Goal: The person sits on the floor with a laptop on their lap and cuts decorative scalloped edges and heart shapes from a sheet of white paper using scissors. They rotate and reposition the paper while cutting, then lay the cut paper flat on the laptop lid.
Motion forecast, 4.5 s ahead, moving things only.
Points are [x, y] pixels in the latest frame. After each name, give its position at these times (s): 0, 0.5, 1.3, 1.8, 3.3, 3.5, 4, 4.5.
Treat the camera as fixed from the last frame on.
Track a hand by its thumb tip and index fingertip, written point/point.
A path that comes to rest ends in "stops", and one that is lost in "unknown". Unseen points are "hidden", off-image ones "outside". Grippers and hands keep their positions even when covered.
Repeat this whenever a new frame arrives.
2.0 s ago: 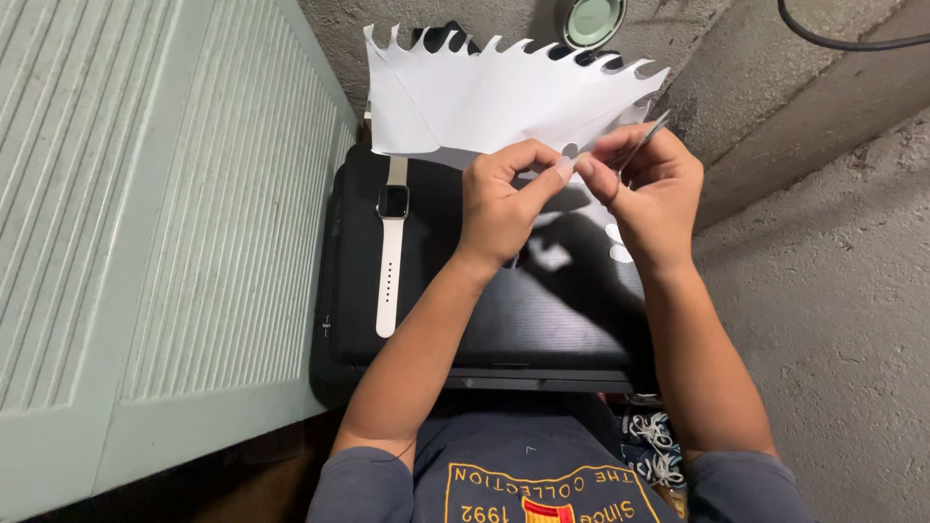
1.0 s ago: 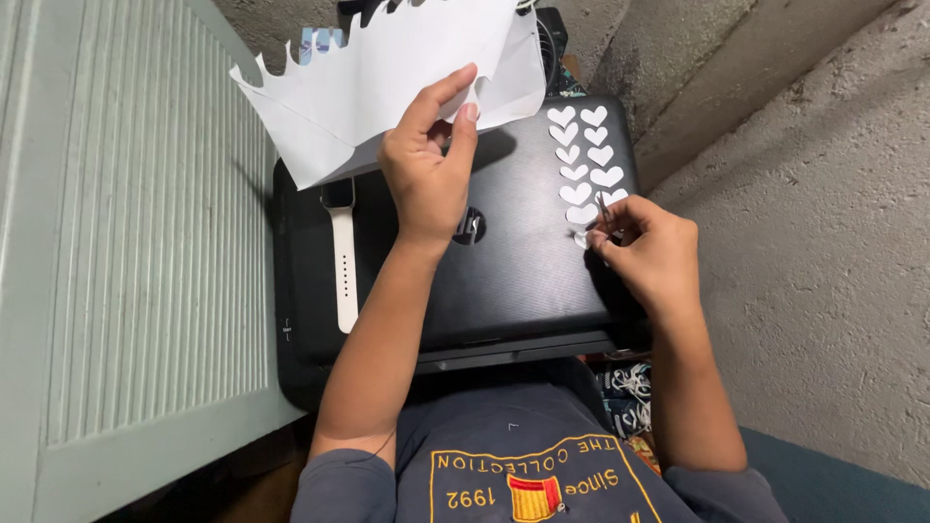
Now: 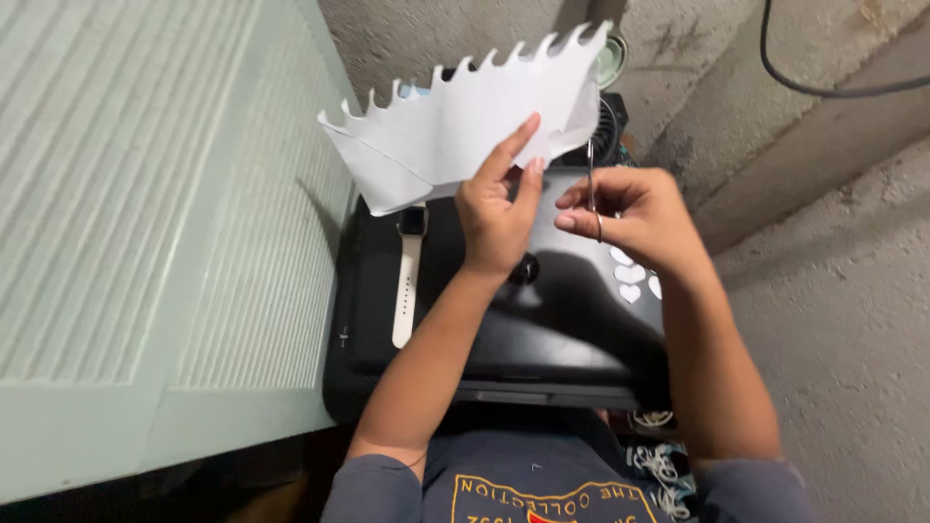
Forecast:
white paper sheet with scalloped edge: [465, 128] [501, 121] [499, 129] [499, 124] [507, 133] stops
small metal scissors: [593, 189] [603, 192] [577, 216] [599, 199] [600, 192] [604, 193] [596, 203] [615, 198]
left hand: [541, 160]/[536, 116] [552, 173]/[549, 137] [554, 179]/[553, 137] [556, 177]/[550, 141] [570, 188]/[572, 158] [574, 193]/[577, 163] [560, 187]/[562, 162] [565, 191]/[566, 167]
right hand: [560, 223]/[567, 207] [581, 224]/[583, 210] [560, 249]/[564, 234] [580, 229]/[578, 215] [587, 226]/[594, 224] [596, 226]/[595, 225] [592, 240]/[584, 229] [605, 230]/[593, 218]

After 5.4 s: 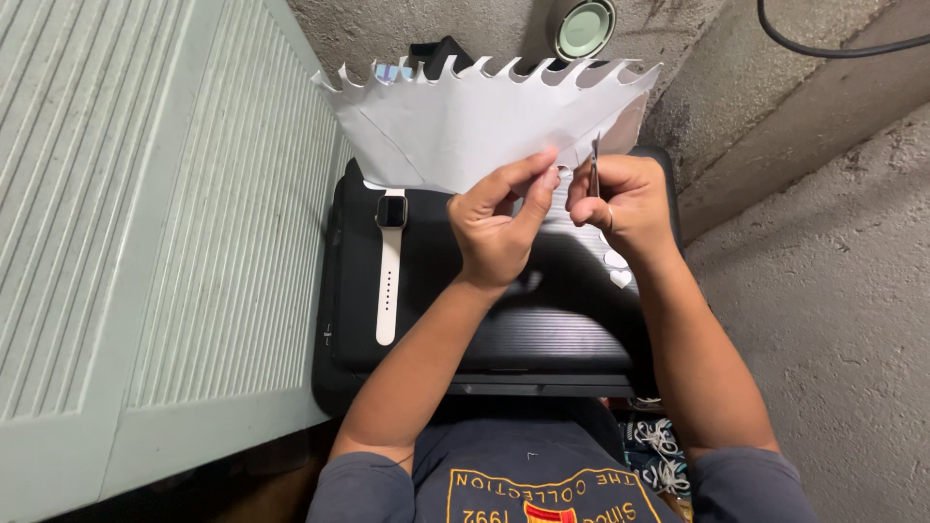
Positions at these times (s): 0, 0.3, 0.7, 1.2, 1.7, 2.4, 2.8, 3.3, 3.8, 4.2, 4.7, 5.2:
white paper sheet with scalloped edge: [487, 123] [477, 105] [483, 90] [503, 85] [514, 90] [486, 86] [510, 95] [521, 100] [530, 117] [530, 121] [531, 124] [472, 101]
small metal scissors: [594, 177] [595, 182] [582, 196] [586, 202] [590, 208] [574, 214] [577, 216] [574, 221] [573, 239] [573, 247] [570, 251] [601, 166]
small white paper heart: hidden hidden hidden hidden hidden hidden hidden hidden hidden hidden [527, 250] [530, 178]
left hand: [551, 180]/[549, 154] [536, 175]/[540, 156] [544, 176]/[526, 163] [550, 182]/[532, 164] [550, 195]/[544, 165] [532, 188]/[531, 157] [538, 201]/[541, 174] [530, 214]/[539, 186] [526, 235]/[544, 201] [523, 248]/[542, 214] [519, 253]/[543, 219] [527, 185]/[523, 131]
right hand: [581, 215]/[581, 208] [584, 225]/[595, 216] [573, 240]/[591, 230] [584, 250]/[594, 229] [599, 252]/[597, 222] [573, 259]/[599, 243] [575, 259]/[590, 245] [575, 262]/[597, 246] [577, 279]/[606, 262] [572, 284]/[598, 269] [570, 287]/[597, 274] [572, 206]/[571, 181]

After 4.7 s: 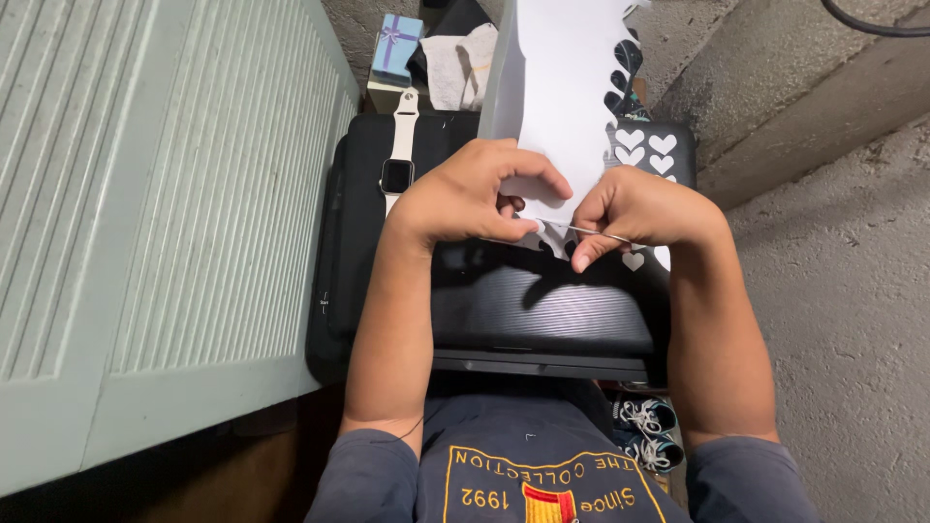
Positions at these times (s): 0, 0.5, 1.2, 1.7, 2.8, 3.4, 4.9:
white paper sheet with scalloped edge: [557, 90] [495, 59] [456, 57] [489, 65] [525, 68] [512, 67] [523, 72]
small metal scissors: [581, 230] [623, 141] [630, 128] [632, 124] [640, 128] [631, 127] [629, 137]
small white paper heart: [541, 227] [550, 150] [578, 132] [584, 140] [589, 150] [580, 145] [583, 144]
left hand: [532, 229]/[560, 195] [546, 156]/[548, 97] [574, 133]/[561, 92] [580, 146]/[556, 83] stops
right hand: [579, 267]/[608, 256] [590, 182]/[590, 156] [586, 135]/[582, 132] [594, 131]/[588, 136] [602, 149]/[606, 147] [595, 146]/[594, 145] [589, 152]/[597, 147]

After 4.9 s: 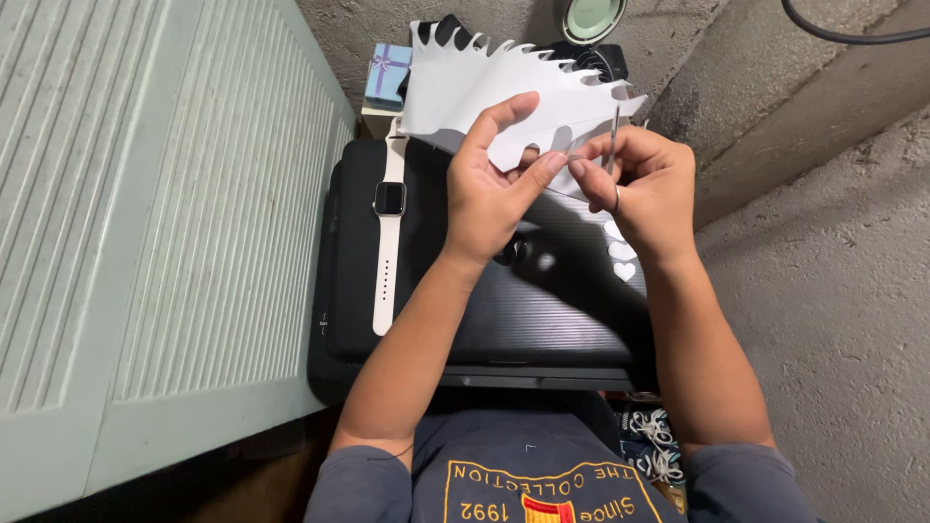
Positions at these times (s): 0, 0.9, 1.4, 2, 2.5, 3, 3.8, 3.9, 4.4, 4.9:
white paper sheet with scalloped edge: [506, 93] [490, 86] [483, 80] [499, 93] [504, 84] [430, 86] [356, 124] [334, 132] [349, 124] [356, 114]
small metal scissors: [613, 150] [603, 156] [606, 157] [614, 150] [606, 151] [681, 180] [646, 195] [624, 162] [591, 130] [585, 122]
small white paper heart: [568, 158] [569, 162] [565, 163] [573, 161] [563, 168] [628, 196] [610, 202] [585, 174] [575, 160] [573, 154]
left hand: [560, 160]/[535, 103] [561, 158]/[534, 98] [558, 161]/[527, 110] [563, 163]/[533, 99] [551, 157]/[531, 105] [503, 130]/[496, 84] [467, 130]/[403, 79] [466, 128]/[390, 80] [478, 131]/[402, 78] [479, 130]/[410, 75]
right hand: [575, 166]/[583, 161] [571, 165]/[578, 160] [570, 168]/[577, 168] [579, 162]/[587, 165] [572, 167]/[581, 169] [648, 203]/[654, 198] [622, 206]/[631, 197] [603, 171]/[606, 171] [588, 155]/[603, 153] [575, 156]/[587, 148]

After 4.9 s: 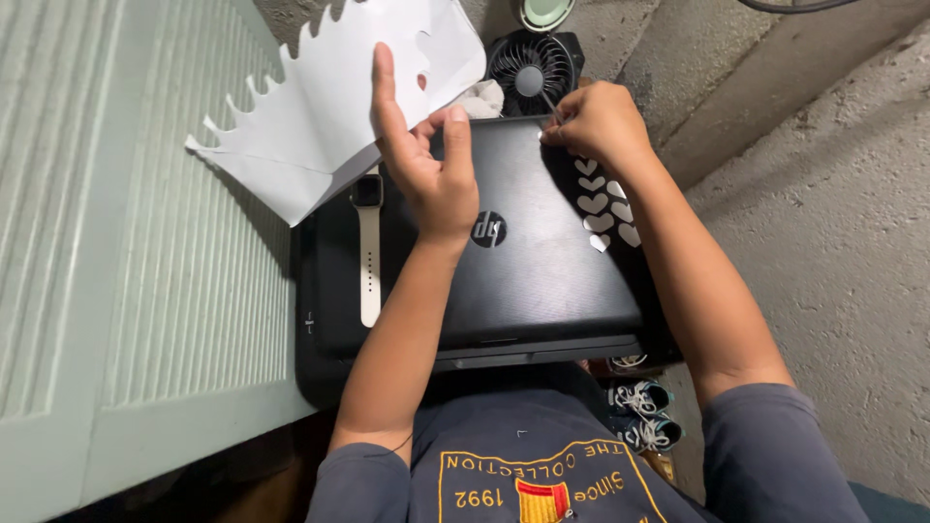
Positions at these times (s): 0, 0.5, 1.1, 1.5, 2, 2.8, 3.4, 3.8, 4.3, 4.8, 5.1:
white paper sheet with scalloped edge: [334, 102] [363, 88] [385, 67] [447, 56] [450, 92] [436, 69] [401, 78] [417, 74] [417, 74] [406, 67] [441, 64]
small metal scissors: [552, 105] [597, 61] [539, 143] [531, 154] [574, 106] [584, 102] [557, 122] [559, 125] [526, 156] [612, 116] [561, 144]
left hand: [457, 112]/[386, 60] [441, 103]/[427, 56] [470, 108]/[454, 57] [487, 112]/[459, 59] [477, 112]/[463, 66] [504, 116]/[493, 74] [464, 114]/[448, 67] [476, 114]/[454, 66] [480, 118]/[454, 69] [466, 111]/[434, 59] [489, 116]/[467, 71]
right hand: [546, 137]/[557, 129] [554, 94]/[572, 99] [512, 181]/[539, 176] [510, 196]/[529, 184] [535, 129]/[529, 122] [543, 118]/[542, 117] [519, 147]/[531, 144] [513, 149]/[525, 140] [502, 192]/[514, 188] [551, 119]/[563, 112] [521, 136]/[536, 105]

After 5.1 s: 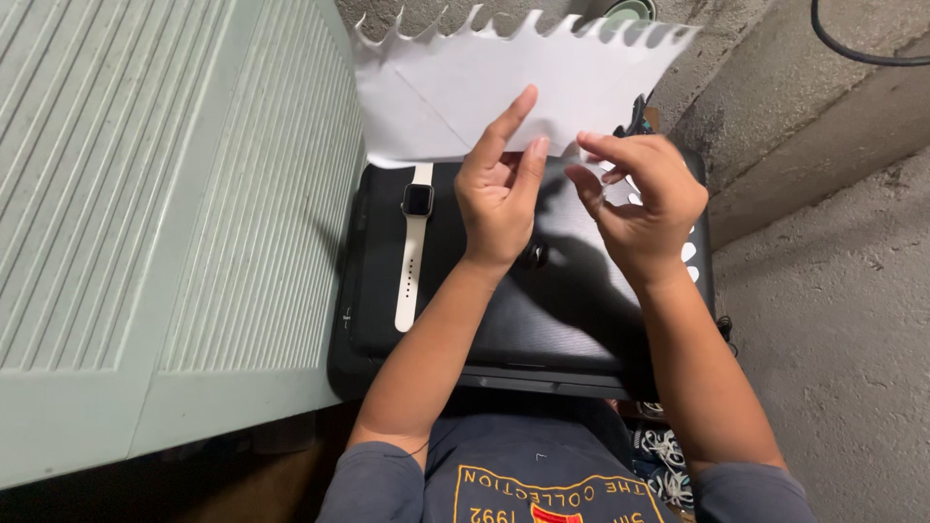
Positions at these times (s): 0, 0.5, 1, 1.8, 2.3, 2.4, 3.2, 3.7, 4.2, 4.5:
white paper sheet with scalloped edge: [501, 90] [502, 93] [507, 88] [519, 86] [486, 95] [486, 95] [494, 66] [547, 81] [549, 89] [570, 86]
small metal scissors: [613, 182] [599, 176] [624, 162] [591, 165] [586, 187] [593, 188] [579, 210] [593, 206] [608, 184] [618, 167]
left hand: [542, 145]/[526, 99] [548, 154]/[544, 110] [554, 169]/[530, 99] [493, 135]/[397, 105] [510, 134]/[418, 103] [514, 136]/[422, 99] [539, 236]/[562, 109] [566, 246]/[583, 120] [584, 254]/[601, 120] [514, 177]/[520, 111]
right hand: [572, 169]/[592, 140] [558, 176]/[597, 120] [603, 153]/[611, 130] [563, 162]/[580, 131] [532, 203]/[577, 153] [530, 217]/[579, 161] [560, 258]/[562, 213] [596, 258]/[566, 205] [598, 217]/[581, 191] [594, 204]/[596, 193]

